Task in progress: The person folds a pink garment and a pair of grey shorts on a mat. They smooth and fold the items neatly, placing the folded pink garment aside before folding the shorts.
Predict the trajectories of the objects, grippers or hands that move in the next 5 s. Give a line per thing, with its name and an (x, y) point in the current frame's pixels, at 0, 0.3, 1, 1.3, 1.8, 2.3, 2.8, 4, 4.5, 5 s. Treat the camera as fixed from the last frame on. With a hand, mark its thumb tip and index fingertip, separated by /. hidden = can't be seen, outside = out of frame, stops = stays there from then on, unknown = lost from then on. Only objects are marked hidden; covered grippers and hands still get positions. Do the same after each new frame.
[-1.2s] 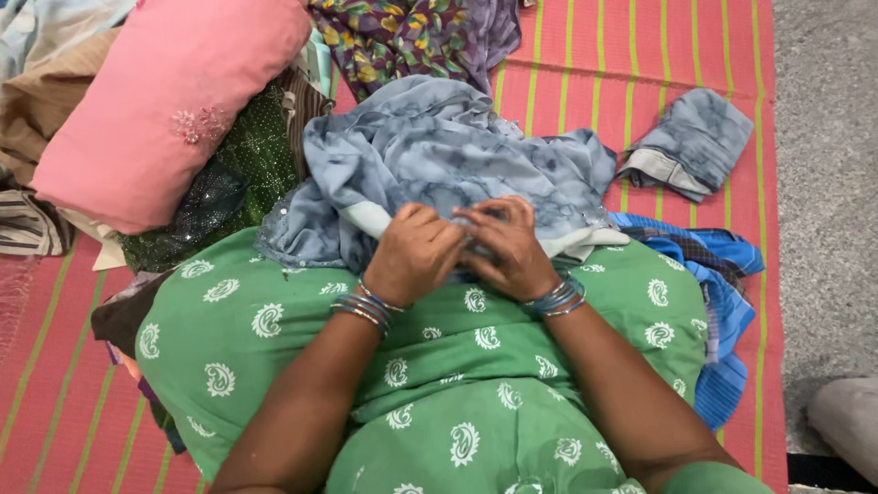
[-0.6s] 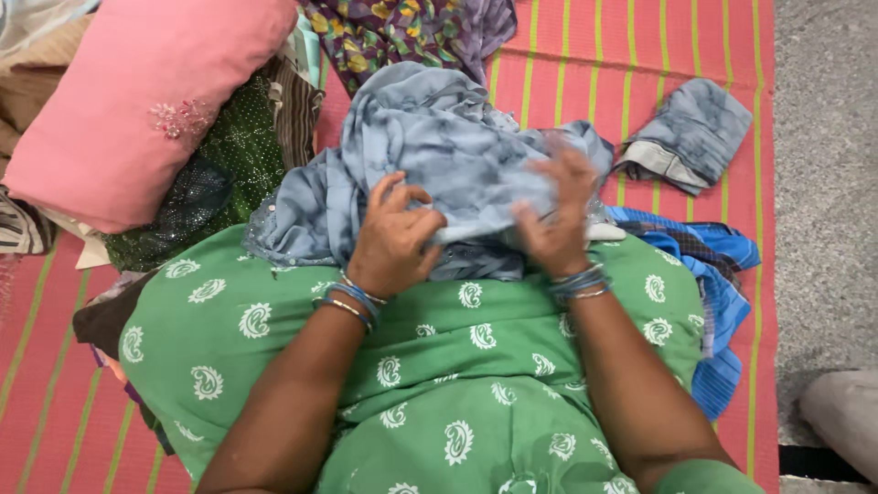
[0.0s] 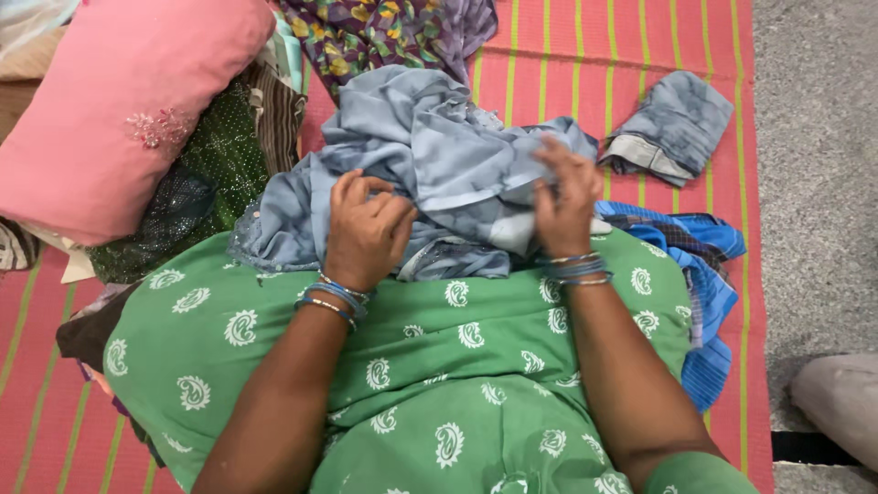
large blue-grey tie-dye garment: (425, 172) (426, 168) (427, 169) (439, 179) (446, 191) (447, 179) (449, 181) (476, 227) (466, 200) (453, 184)
left hand: (414, 215)/(407, 211) (422, 219)/(417, 213) (422, 232)/(426, 221) (398, 212)/(401, 198) (410, 245)/(413, 228) (440, 241)/(445, 209) (428, 251)/(438, 231) (400, 154)/(400, 144) (406, 212)/(417, 172) (410, 240)/(394, 216)
right hand: (543, 186)/(540, 153) (488, 206)/(492, 179) (546, 209)/(529, 189) (620, 166)/(626, 158) (621, 179)/(617, 154) (445, 268)/(446, 208) (505, 258)/(474, 239) (599, 409)/(563, 432) (663, 183)/(658, 177) (665, 161)/(668, 166)

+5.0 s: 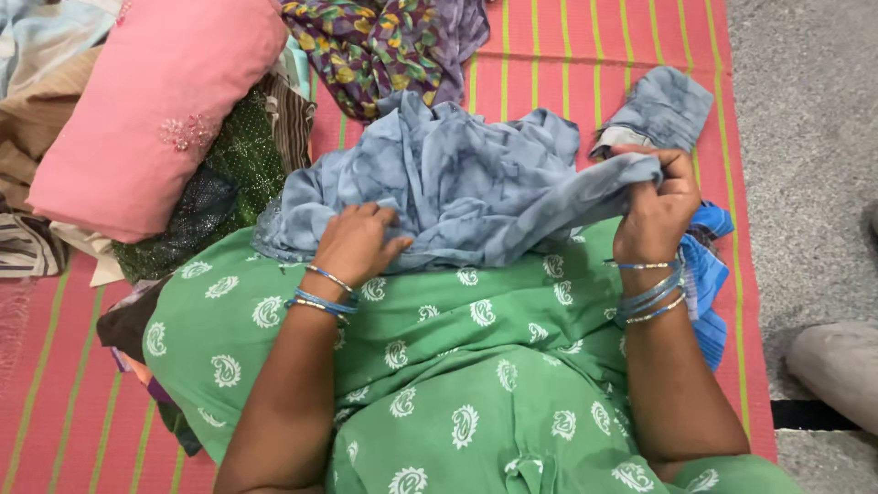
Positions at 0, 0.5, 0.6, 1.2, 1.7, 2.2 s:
large blue-grey tie-dye garment: (446, 188) (454, 198) (451, 199) (433, 194) (430, 186) (447, 209)
left hand: (408, 244)/(392, 223) (306, 179)/(299, 179) (332, 185)/(320, 182) (373, 225)/(372, 210) (442, 233)/(456, 215) (433, 230)/(420, 226)
right hand: (637, 154)/(640, 159) (638, 140)/(640, 131) (580, 164)/(608, 124) (583, 164)/(586, 160) (489, 258)/(481, 185) (568, 145)/(572, 129)

